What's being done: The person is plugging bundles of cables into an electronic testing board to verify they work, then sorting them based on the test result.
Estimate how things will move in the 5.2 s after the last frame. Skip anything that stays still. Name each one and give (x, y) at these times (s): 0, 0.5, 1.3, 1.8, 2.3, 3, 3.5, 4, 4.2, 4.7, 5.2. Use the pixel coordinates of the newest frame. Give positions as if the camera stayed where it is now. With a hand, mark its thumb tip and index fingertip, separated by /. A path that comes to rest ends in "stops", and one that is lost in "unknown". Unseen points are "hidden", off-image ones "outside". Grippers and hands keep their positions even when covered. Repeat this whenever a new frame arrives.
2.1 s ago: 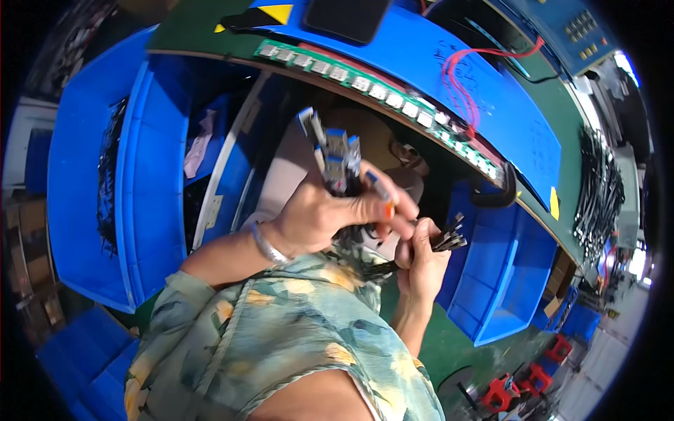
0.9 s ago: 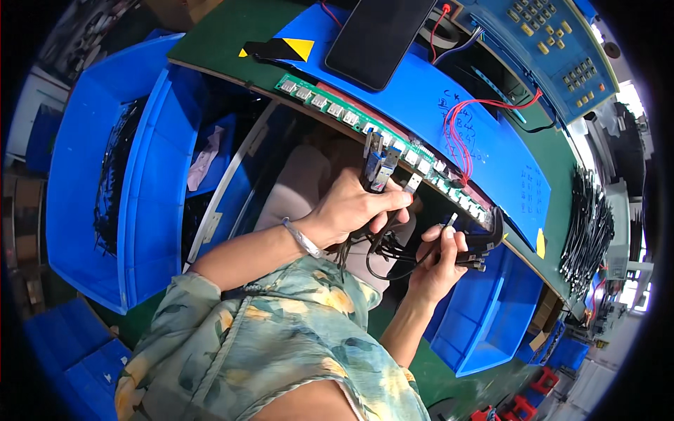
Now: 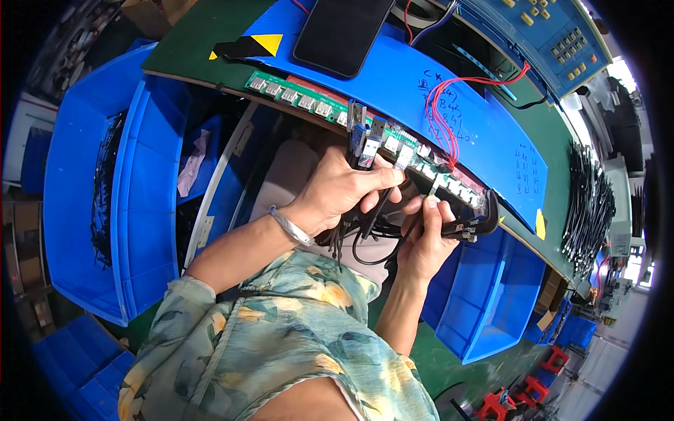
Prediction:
bundle of black cables with blue USB plugs: (358, 163) (352, 171) (344, 183) (347, 206) (361, 211) (281, 215) (304, 200) (357, 170) (360, 163) stops
bundle of black cables: (432, 229) (434, 225) (423, 281) (430, 237) (426, 247) (412, 276) (438, 273) (440, 251) (431, 239) (432, 229) (436, 223)
right hand: (431, 199)/(424, 209) (436, 194)/(430, 204) (451, 260)/(445, 260) (409, 207)/(415, 203) (407, 218)/(409, 215) (424, 254)/(415, 260) (459, 251)/(453, 254) (446, 222)/(435, 231) (430, 209)/(417, 222) (432, 199)/(416, 210) (438, 196)/(428, 210)

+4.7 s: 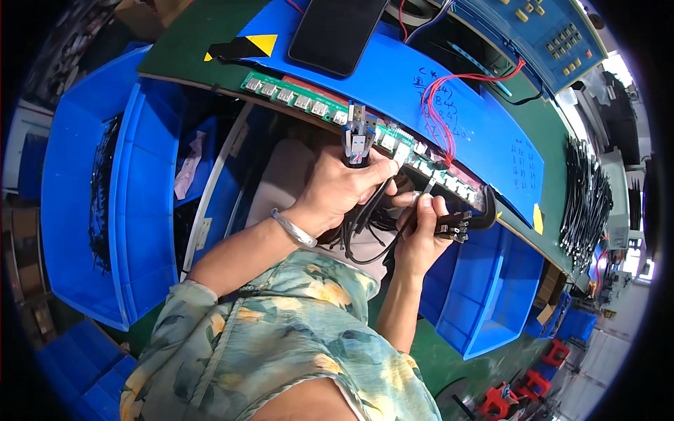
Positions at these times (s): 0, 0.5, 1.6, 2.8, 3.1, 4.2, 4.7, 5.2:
bundle of black cables with blue USB plugs: (356, 160) (355, 159) (357, 197) (335, 223) (320, 215) (360, 168) stops
bundle of black cables: (430, 225) (434, 219) (408, 270) (422, 274) (451, 278) (432, 230) (433, 225) (433, 225)
left hand: (394, 165)/(391, 173) (395, 164)/(392, 174) (382, 212)/(378, 223) (370, 222)/(376, 237) (355, 225)/(357, 231) (395, 173)/(396, 182) unknown
right hand: (429, 196)/(413, 207) (435, 193)/(425, 207) (404, 248)/(397, 258) (433, 249)/(415, 244) (477, 258)/(462, 244) (426, 198)/(417, 210) (431, 196)/(419, 203) (434, 195)/(416, 203)

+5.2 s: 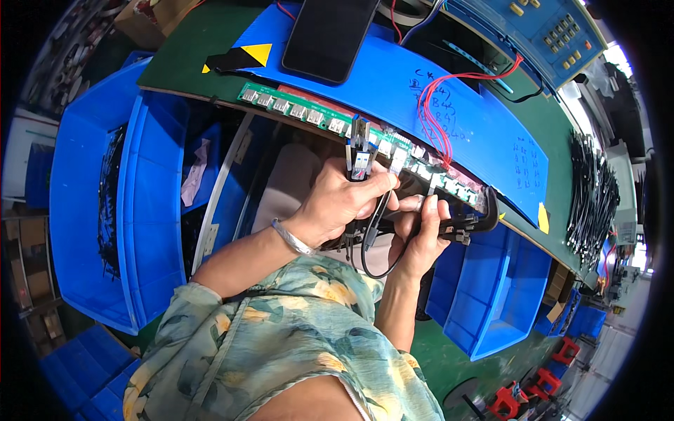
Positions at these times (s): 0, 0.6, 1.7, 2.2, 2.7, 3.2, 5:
bundle of black cables with blue USB plugs: (357, 174) (358, 174) (323, 185) (361, 205) (315, 248) (301, 222) (357, 170)
bundle of black cables: (434, 228) (434, 224) (447, 247) (436, 248) (415, 271) (452, 282) (442, 221)
left hand: (393, 177)/(395, 185) (392, 178)/(394, 188) (351, 173)/(366, 180) (387, 214)/(386, 220) (352, 248)/(365, 253) (338, 227)/(340, 235) (395, 174)/(395, 181)
right hand: (435, 198)/(417, 207) (436, 196)/(418, 201) (436, 222)/(441, 215) (427, 218)/(423, 214) (414, 245)/(408, 251) (481, 260)/(467, 254) (433, 197)/(431, 210)

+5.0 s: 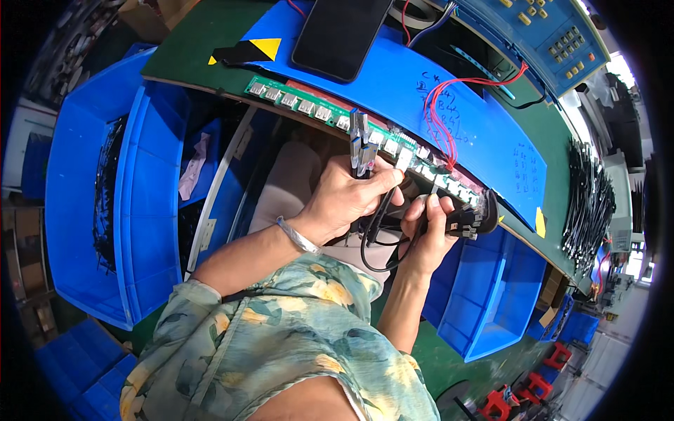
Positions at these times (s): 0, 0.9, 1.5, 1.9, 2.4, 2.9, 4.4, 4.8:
bundle of black cables with blue USB plugs: (361, 168) (361, 197) (373, 227) (365, 229) (338, 211) (359, 172) (363, 167) (367, 201)
bundle of black cables: (442, 221) (411, 267) (434, 249) (416, 279) (464, 284) (438, 253) (435, 227) (430, 266)
left hand: (398, 174)/(398, 181) (383, 204)/(391, 207) (390, 243)/(392, 248) (403, 246)/(414, 246) (375, 222)/(376, 231) (398, 179)/(396, 190) (398, 176)/(399, 190) (383, 220)/(392, 230)
right hand: (434, 198)/(432, 210) (409, 243)/(403, 252) (409, 229)/(407, 222) (410, 254)/(402, 252) (493, 265)/(482, 254) (445, 227)/(436, 238) (429, 205)/(423, 216) (428, 245)/(431, 248)

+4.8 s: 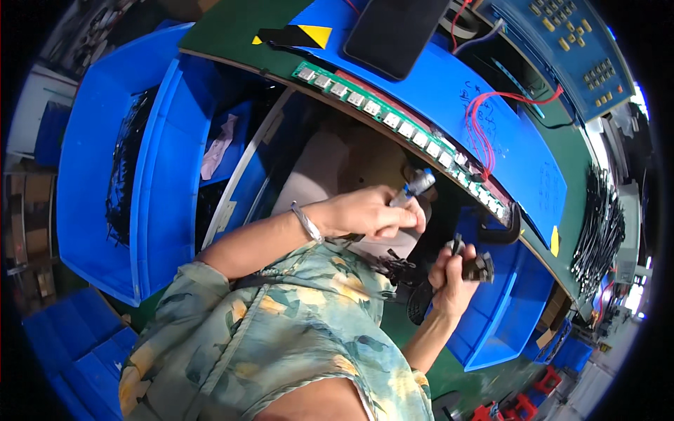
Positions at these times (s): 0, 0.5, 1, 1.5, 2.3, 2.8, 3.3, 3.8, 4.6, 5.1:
bundle of black cables with blue USB plugs: (400, 200) (401, 212) (385, 220) (369, 237) (401, 180) (409, 173) (407, 171) (407, 171) (414, 167) (394, 195)
bundle of black cables: (451, 270) (464, 250) (439, 276) (453, 280) (460, 265) (461, 246) (464, 241) (467, 233) (469, 231) (422, 276)
left hand: (415, 220)/(421, 231) (419, 215)/(412, 220) (424, 215)/(437, 233) (395, 255)/(395, 271) (430, 189)/(431, 205) (437, 181)/(436, 199) (437, 181)/(436, 196) (437, 180)/(435, 198) (439, 179)/(438, 194) (406, 215)/(419, 211)
right hand: (451, 250)/(454, 253) (443, 230)/(453, 227) (438, 253)/(433, 257) (474, 262)/(469, 260) (466, 233)/(459, 241) (463, 215)/(456, 222) (465, 212)/(455, 217) (467, 206)/(455, 212) (469, 206)/(468, 209) (421, 253)/(427, 263)

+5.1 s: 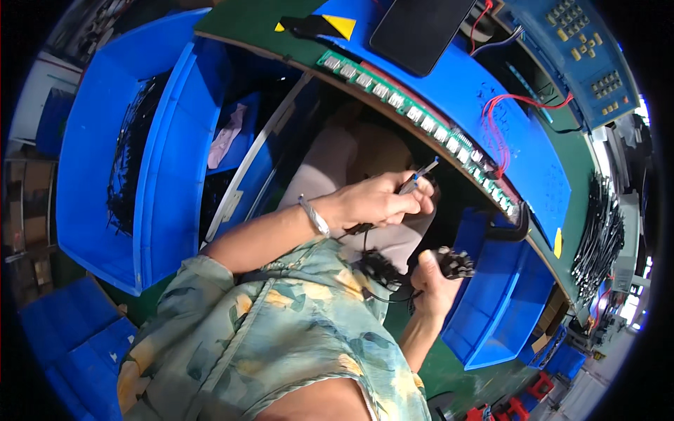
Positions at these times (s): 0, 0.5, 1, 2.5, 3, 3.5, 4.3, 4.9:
bundle of black cables with blue USB plugs: (406, 187) (418, 212) (409, 216) (358, 222) (409, 173) (412, 163) (417, 174) (421, 181)
bundle of black cables: (432, 268) (444, 243) (467, 245) (469, 281) (473, 244) (474, 221) (478, 218) (451, 257)
left hand: (418, 207)/(431, 203) (418, 238)/(440, 204) (423, 228)/(428, 230) (390, 244)/(385, 258) (441, 186)/(443, 194) (446, 176)/(444, 185) unknown
right hand: (431, 246)/(436, 256) (420, 222)/(436, 222) (442, 227)/(449, 222) (491, 262)/(481, 259) (478, 217)/(464, 229) (470, 193)/(461, 205) (480, 192)/(463, 200) (459, 242)/(449, 252)

